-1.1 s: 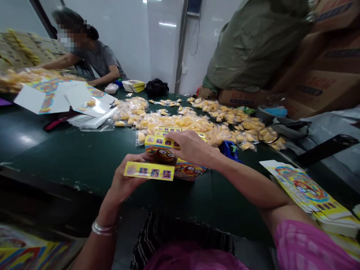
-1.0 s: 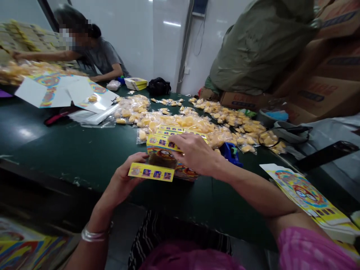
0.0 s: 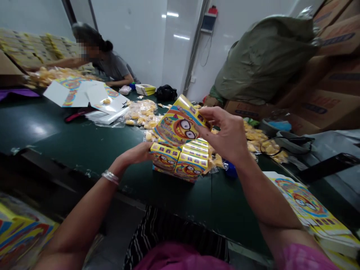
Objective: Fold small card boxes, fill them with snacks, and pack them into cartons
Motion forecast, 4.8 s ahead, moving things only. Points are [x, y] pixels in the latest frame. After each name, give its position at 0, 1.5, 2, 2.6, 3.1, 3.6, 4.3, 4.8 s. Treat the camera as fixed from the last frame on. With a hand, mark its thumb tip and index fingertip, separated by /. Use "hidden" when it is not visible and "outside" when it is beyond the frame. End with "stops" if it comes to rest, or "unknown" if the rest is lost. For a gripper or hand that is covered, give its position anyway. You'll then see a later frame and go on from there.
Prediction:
small yellow cartoon snack box: hidden [162, 165] [162, 165] [162, 165] [168, 176] [174, 189] [181, 183] [183, 169]
small yellow cartoon snack box: [180, 124] [165, 146] [165, 146] [174, 144] [175, 157] [175, 168] [183, 161] [183, 159]
block of yellow snack boxes: [183, 157] [183, 157] [183, 157] [183, 157] [184, 146] [194, 165] [194, 161] [194, 157]
right hand: [194, 124]/[194, 114] [173, 146]/[174, 144] [168, 151]/[167, 146] [196, 156]/[196, 142] [212, 160]/[202, 158] [230, 170]/[228, 160] [206, 179]/[205, 164] [202, 183]/[205, 163]

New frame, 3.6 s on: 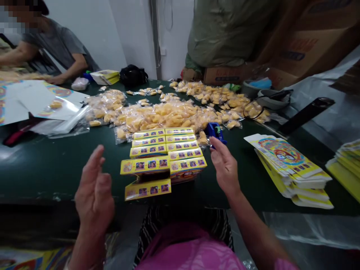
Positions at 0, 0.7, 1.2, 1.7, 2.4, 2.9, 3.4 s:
small yellow cartoon snack box: [148, 190] [153, 182] [154, 164] [143, 170] stops
small yellow cartoon snack box: [145, 166] [154, 154] [155, 152] [147, 158] stops
block of yellow snack boxes: [167, 156] [166, 151] [166, 147] [164, 153] stops
right hand: [206, 151]/[204, 138] [181, 168]/[180, 151] [180, 172]/[180, 150] [200, 156]/[201, 135] [197, 157]/[198, 140] [200, 155]/[196, 140] [193, 148]/[189, 136]

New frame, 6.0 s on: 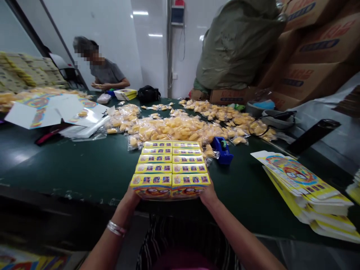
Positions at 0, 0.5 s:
small yellow cartoon snack box: [154, 169] [153, 161]
block of yellow snack boxes: [172, 168] [174, 177]
right hand: [205, 166]/[194, 161] [214, 170]/[194, 166]

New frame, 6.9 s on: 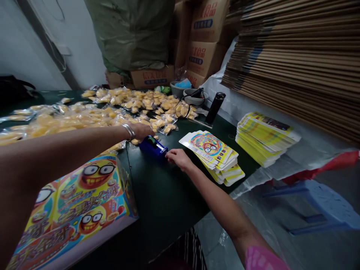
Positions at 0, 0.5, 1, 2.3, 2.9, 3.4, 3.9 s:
left hand: [151, 142]/[151, 138] [145, 132]/[158, 127] [141, 178]/[142, 171] outside/[23, 208] [133, 158]/[134, 159] [161, 150]/[164, 151] unknown
right hand: [166, 156]/[166, 158] [171, 159]/[171, 163] [145, 179]/[146, 183] [132, 200]/[135, 187] [172, 175]/[171, 171] [174, 154]/[175, 150] [173, 147]/[171, 145]

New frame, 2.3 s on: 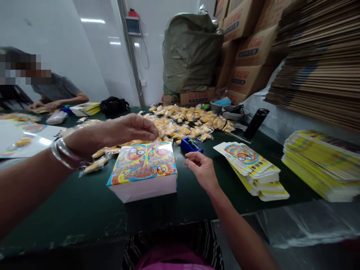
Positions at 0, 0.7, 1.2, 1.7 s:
left hand: [156, 138]/[156, 141] [188, 138]/[187, 141] [200, 145]/[202, 147] unknown
right hand: [185, 160]/[185, 157] [207, 163]/[206, 161] [209, 153]/[210, 150] [208, 148]/[207, 146]

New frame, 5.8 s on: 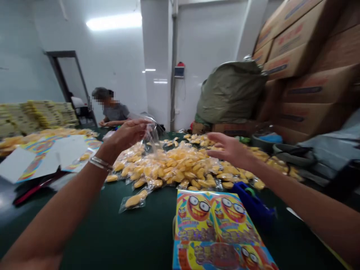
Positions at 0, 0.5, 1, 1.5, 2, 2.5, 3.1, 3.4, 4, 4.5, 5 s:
clear plastic bag: [151, 137] [214, 161] hidden hidden hidden hidden hidden hidden hidden hidden hidden
left hand: [147, 124]/[150, 123] [204, 144]/[205, 139] outside unknown
right hand: [200, 151]/[202, 131] [243, 155]/[226, 144] unknown

